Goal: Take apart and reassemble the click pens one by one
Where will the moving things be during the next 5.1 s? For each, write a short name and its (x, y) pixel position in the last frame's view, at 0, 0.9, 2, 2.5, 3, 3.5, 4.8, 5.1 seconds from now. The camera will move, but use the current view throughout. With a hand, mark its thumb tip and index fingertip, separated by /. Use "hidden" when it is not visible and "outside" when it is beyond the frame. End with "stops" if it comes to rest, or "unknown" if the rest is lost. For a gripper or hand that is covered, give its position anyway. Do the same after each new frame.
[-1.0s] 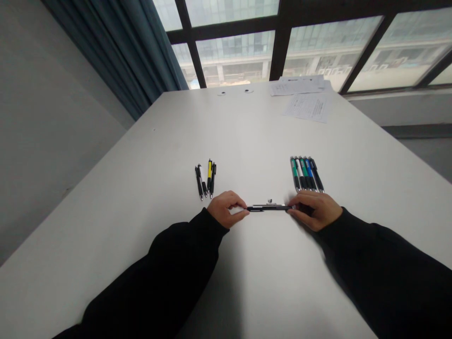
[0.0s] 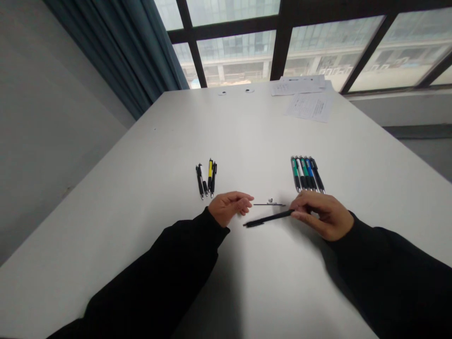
black click pen: (269, 218) (263, 240) (263, 250) (264, 251) (266, 244) (265, 241) stops
thin ink refill: (269, 204) (270, 208) (295, 206) (290, 209) hidden hidden hidden hidden
left hand: (250, 201)/(252, 202) (268, 245)/(265, 232) (267, 260)/(268, 243) (269, 262)/(271, 245) (275, 252)/(273, 239) (276, 248)/(271, 237) (278, 247)/(274, 236) (276, 246)/(273, 234)
right hand: (295, 213)/(292, 213) (285, 209)/(284, 211) (307, 188)/(303, 194) (302, 191)/(301, 195) (286, 216)/(286, 216) (284, 215)/(290, 221) (278, 208)/(277, 203) (278, 209)/(276, 209)

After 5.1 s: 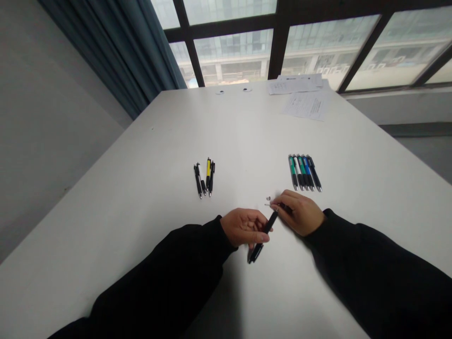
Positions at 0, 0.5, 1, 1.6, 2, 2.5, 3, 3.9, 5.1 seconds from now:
small pen spring: (268, 204) (281, 205) (282, 209) (280, 212) hidden hidden hidden hidden hidden
silver pen tip cone: (268, 198) (268, 198) (268, 198) (268, 198) (268, 198) (268, 198) (269, 200) (281, 212) (280, 222)
left hand: (272, 243)/(270, 232) (271, 243)/(269, 233) (271, 244)/(268, 234) (271, 245)/(268, 235) (271, 242)/(269, 234) (264, 234)/(270, 228) (263, 240)/(267, 233) stops
right hand: (274, 207)/(273, 208) (286, 197)/(290, 210) (284, 200)/(290, 214) (282, 208)/(283, 209) (282, 218)/(276, 207) (277, 210)/(271, 194) (277, 209)/(266, 204) (284, 216)/(282, 211) (280, 225)/(280, 224)

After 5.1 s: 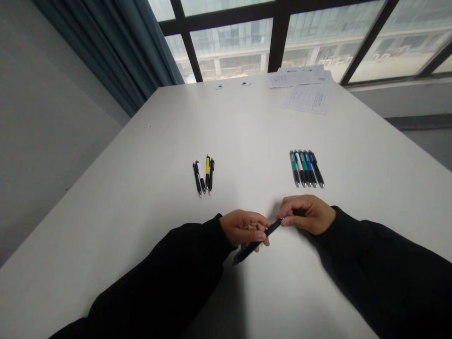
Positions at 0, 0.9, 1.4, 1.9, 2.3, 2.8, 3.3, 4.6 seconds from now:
black click pen: (259, 240) (261, 239) (260, 238) (260, 239) (262, 224) (279, 202) (274, 208) (248, 189)
silver pen tip cone: (282, 219) (285, 222) (276, 211) (268, 200) (261, 192) hidden hidden hidden
left hand: (268, 238)/(274, 230) (269, 238)/(275, 232) (270, 237)/(276, 231) (272, 240)/(275, 232) (265, 225)/(268, 208) (267, 219)/(265, 210) (278, 236)/(272, 222) (264, 204)/(250, 192)
right hand: (281, 222)/(281, 222) (281, 215)/(290, 228) (283, 217)/(289, 225) (280, 220)/(296, 229) (283, 226)/(278, 220) (290, 198)/(282, 195) (278, 177)/(274, 201) (256, 210)/(262, 211)

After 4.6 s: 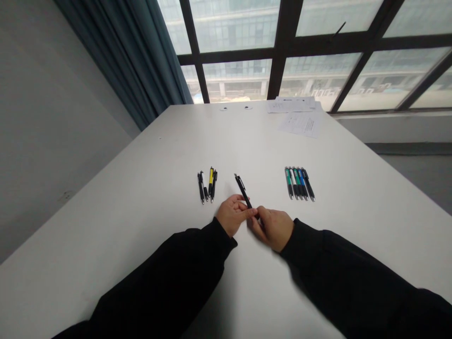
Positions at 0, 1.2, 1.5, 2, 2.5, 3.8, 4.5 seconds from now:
black click pen: (246, 198) (282, 180) stops
black click pen with label: (214, 186) (214, 186) (213, 184) (235, 192) (261, 205) (260, 198) (260, 199)
left hand: (260, 211)/(248, 201) (232, 205)/(231, 199) (214, 195)/(211, 192) (220, 197)/(224, 198) (244, 206)/(247, 205) (238, 194)/(238, 198) (238, 192)/(237, 202)
right hand: (253, 218)/(258, 219) (282, 195)/(287, 202) (281, 195)/(287, 203) (263, 205)/(267, 202) (276, 206)/(274, 204) (281, 195)/(282, 202) (280, 195)/(282, 207)

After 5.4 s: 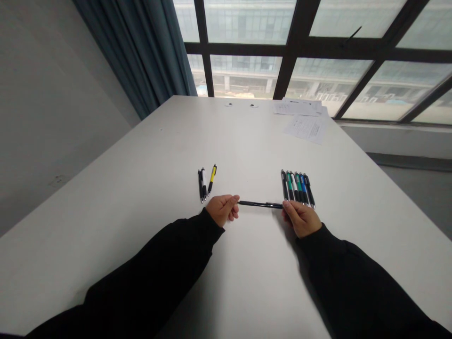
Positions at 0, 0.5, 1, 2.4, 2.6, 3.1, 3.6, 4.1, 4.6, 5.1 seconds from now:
black click pen with label: (261, 204) (261, 207) (272, 225) (250, 254) stops
silver pen tip cone: hidden hidden hidden hidden (268, 224) (268, 223) (271, 220) (274, 208) (271, 211) (266, 215)
left hand: (239, 195)/(236, 212) (238, 195)/(235, 219) (262, 240)/(262, 239) (265, 242)/(264, 242) (266, 244)/(264, 242) (266, 241)/(266, 241) (263, 239)/(266, 232) stops
right hand: (284, 202)/(285, 218) (286, 202)/(287, 222) (292, 199)/(289, 219) (265, 226)/(268, 234) (265, 227)/(265, 229) (267, 228)/(266, 221) (272, 225)/(268, 215) (275, 212)/(277, 207) (274, 215)/(272, 211) (279, 215)/(280, 217)

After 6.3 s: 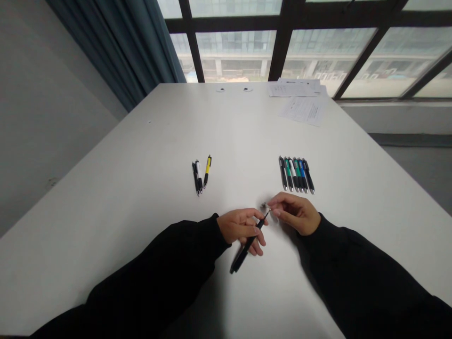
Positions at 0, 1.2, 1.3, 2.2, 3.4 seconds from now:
black click pen with label: (247, 246) (242, 251) (242, 251) (243, 250) (266, 212)
thin ink refill: (268, 213) (279, 204) (272, 210) (267, 208) (267, 209)
left hand: (265, 232)/(266, 225) (264, 245)/(266, 239) (264, 246)/(267, 239) (266, 244)/(268, 237) (249, 214)/(248, 214)
right hand: (274, 211)/(271, 208) (290, 200)/(292, 202) (286, 204)/(290, 206) (282, 210)/(284, 211) (285, 215)/(284, 212)

